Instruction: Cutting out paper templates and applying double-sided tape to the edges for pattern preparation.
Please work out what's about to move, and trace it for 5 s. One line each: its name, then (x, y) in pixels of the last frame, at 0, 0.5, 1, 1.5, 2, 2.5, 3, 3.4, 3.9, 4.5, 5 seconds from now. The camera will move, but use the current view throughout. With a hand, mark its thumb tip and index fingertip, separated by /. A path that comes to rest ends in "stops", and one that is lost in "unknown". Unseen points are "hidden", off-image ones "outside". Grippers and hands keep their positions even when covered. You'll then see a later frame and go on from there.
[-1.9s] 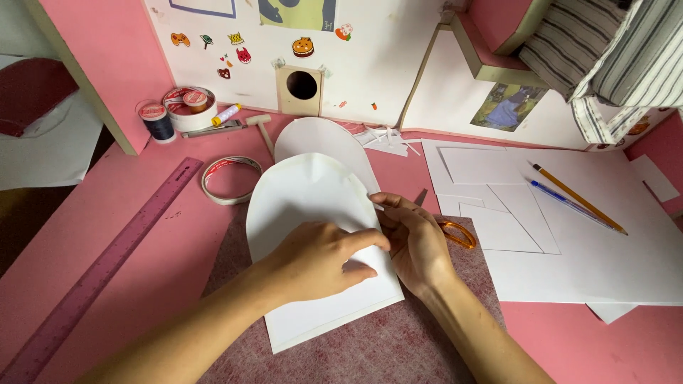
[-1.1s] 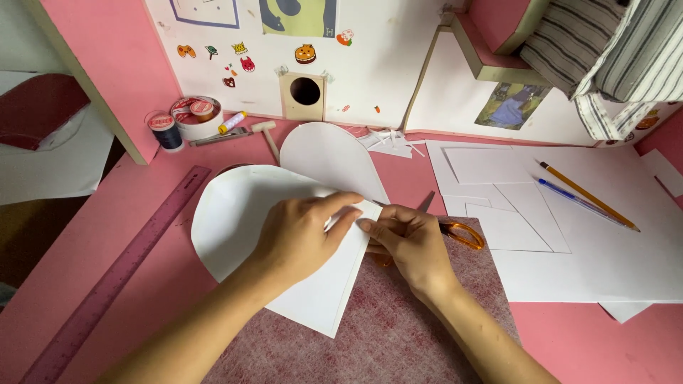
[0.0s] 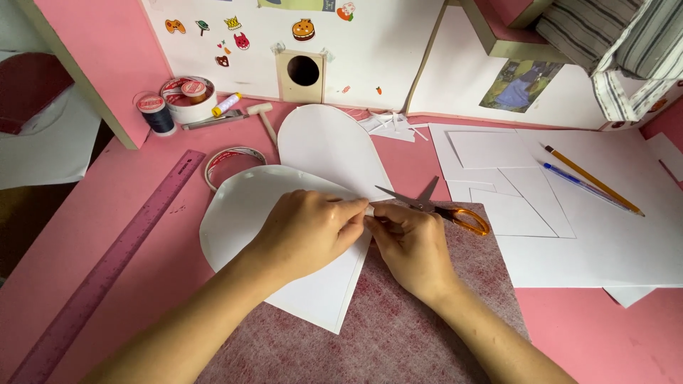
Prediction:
arched white paper template: (290, 245) (290, 246) (285, 240) (334, 191) (381, 137) (378, 132) (383, 113) (394, 109) (430, 107) (408, 125) (399, 126)
white tape backing strips: hidden hidden hidden (290, 188) (307, 215) (295, 191) (314, 207) (315, 203) (305, 192) (328, 204) (329, 204)
left hand: (357, 213)/(364, 210) (361, 212)/(367, 204) (352, 192)/(355, 192) (229, 93)/(245, 158) (342, 161)/(328, 192) (329, 156)/(317, 171) (358, 164)/(327, 180) (351, 159)/(329, 182) (347, 170)/(353, 158) (360, 191)/(370, 181) (356, 194)/(366, 184)
right hand: (369, 215)/(365, 218) (368, 215)/(365, 218) (368, 210)/(367, 219) (405, 182)/(405, 194) (455, 162)/(454, 164) (470, 157)/(459, 159) (423, 169)/(414, 168) (412, 189)/(401, 182) (406, 182)/(393, 186) (370, 190)/(377, 195) (373, 196)/(376, 194)

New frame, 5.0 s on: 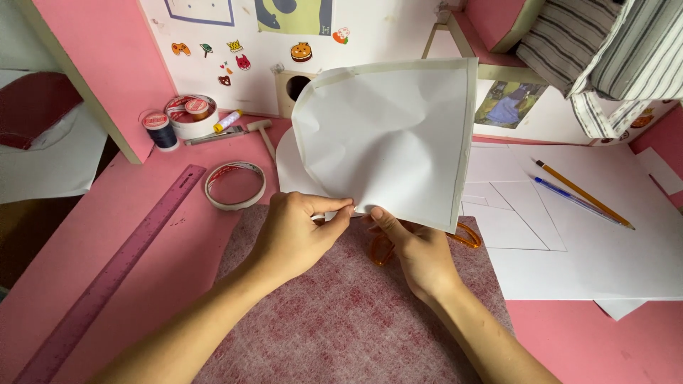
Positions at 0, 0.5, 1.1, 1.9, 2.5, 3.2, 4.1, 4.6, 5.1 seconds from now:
arched white paper template: (388, 143) (370, 140) (339, 200) (318, 252) stops
white tape backing strips: (321, 217) (329, 217) (279, 178) (325, 219) (343, 245) (348, 251) (340, 243) stops
left hand: (347, 207)/(357, 197) (340, 214)/(346, 217) (263, 149)/(260, 165) (344, 226)/(348, 214) (358, 231)/(366, 221) (350, 232)/(353, 233) (353, 230)/(360, 226) stops
right hand: (364, 209)/(368, 207) (364, 210)/(368, 217) (386, 197)/(382, 203) (344, 240)/(351, 206) (357, 230)/(356, 224) (361, 238)/(358, 228) stops

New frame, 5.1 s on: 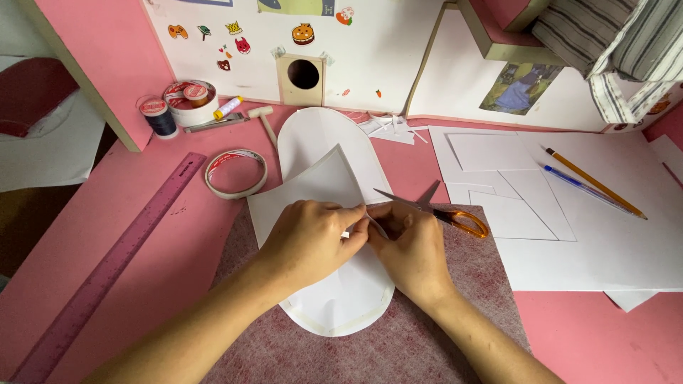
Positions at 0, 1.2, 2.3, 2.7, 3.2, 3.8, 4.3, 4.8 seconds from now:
arched white paper template: (326, 244) (342, 242) (346, 303) (351, 307) (353, 310) (346, 302) (352, 278) (339, 266)
white tape backing strips: (346, 234) (244, 162) (334, 217) (338, 227) (341, 231) (337, 225) (273, 149) (326, 107)
left hand: (358, 221)/(367, 210) (223, 115)/(223, 135) (355, 203)/(367, 206) (358, 216)/(370, 213) (356, 220)/(365, 224) (356, 218)/(364, 227) (269, 119)/(268, 124) (337, 74)/(330, 71)
right hand: (366, 226)/(363, 220) (383, 227)/(377, 204) (366, 226)/(368, 223) (367, 226)/(367, 222) (373, 230)/(369, 224) (364, 234)/(368, 226) (392, 211)/(393, 210) (371, 217)/(378, 218)

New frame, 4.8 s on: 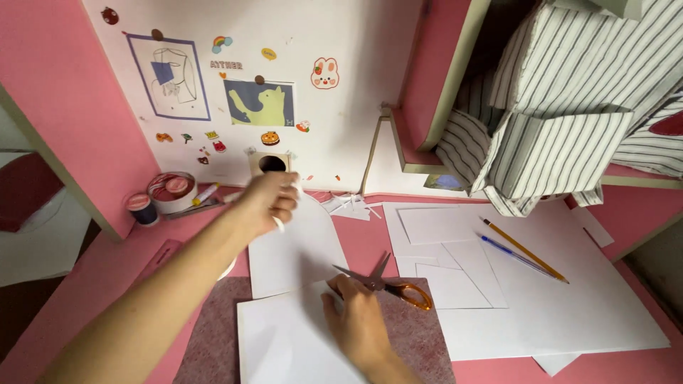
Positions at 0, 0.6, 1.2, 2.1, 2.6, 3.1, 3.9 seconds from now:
arched white paper template: (299, 347) (300, 344) (337, 341) (372, 354) (386, 367) (393, 369) (393, 367)
orange-handled scissors: (382, 285) (382, 285) (382, 285) (449, 278) (464, 264) stops
white tape backing strips: (286, 208) (344, 209) stops
left hand: (296, 179)/(290, 178) (344, 192)/(354, 187) (270, 317)/(313, 317) (367, 375)/(352, 366) (387, 379)/(363, 366) outside/(355, 345) (379, 383)/(344, 304)
right hand: (328, 298)/(333, 299) (329, 299)/(329, 267) (358, 271)/(377, 245) (427, 337)/(413, 305) (469, 342)/(460, 312) outside/(436, 356) outside/(439, 355)

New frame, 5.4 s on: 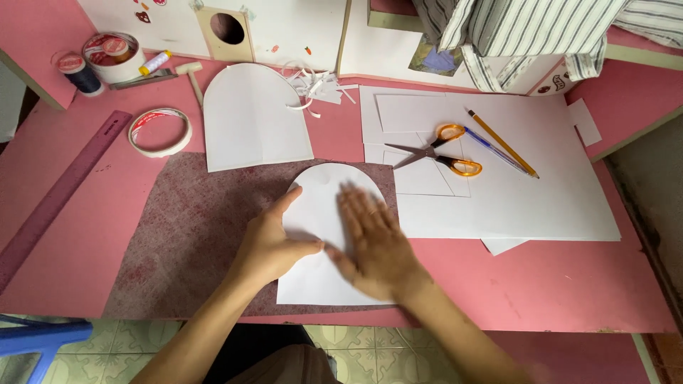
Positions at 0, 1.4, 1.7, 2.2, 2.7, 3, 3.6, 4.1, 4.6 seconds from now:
left hand: (323, 247)/(300, 194) (245, 233)/(263, 214) (249, 234)/(262, 221) (246, 236)/(258, 229) (250, 243)/(257, 238) (250, 245)/(257, 240) (250, 251)/(258, 244) (246, 239)/(258, 237) (222, 125)/(183, 86)
right hand: (321, 248)/(339, 199) (279, 225)/(288, 183) (260, 278)/(257, 236) (241, 251)/(252, 204) (276, 199)/(300, 162) (299, 246)/(319, 199) (273, 262)/(304, 200) (240, 293)/(239, 239) (322, 182)/(325, 158)

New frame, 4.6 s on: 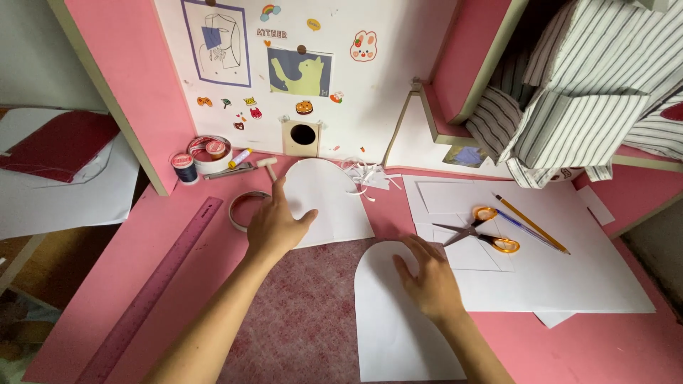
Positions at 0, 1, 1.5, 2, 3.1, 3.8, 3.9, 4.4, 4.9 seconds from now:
arched white paper template with center crease: (326, 205) (331, 208) (330, 213) (313, 229) (310, 300) (309, 301) (308, 300) (316, 301) (317, 301)
small wooden mallet: (270, 170) (258, 158) (262, 167) stops
left hand: (315, 211)/(283, 180) (309, 185)/(293, 161) (302, 173)/(299, 176) (295, 170)/(296, 156) (332, 227)/(332, 217) (322, 222)/(330, 216) (322, 221)/(328, 214) (328, 227)/(334, 226) (324, 228)/(332, 227)
right hand: (397, 258)/(398, 238) (332, 245)/(333, 235) (336, 241)/(333, 235) (378, 206)/(380, 195) (342, 237)/(337, 236) (339, 232)/(328, 225) (339, 231)/(328, 224) (343, 235)/(332, 226) (345, 238)/(331, 230)

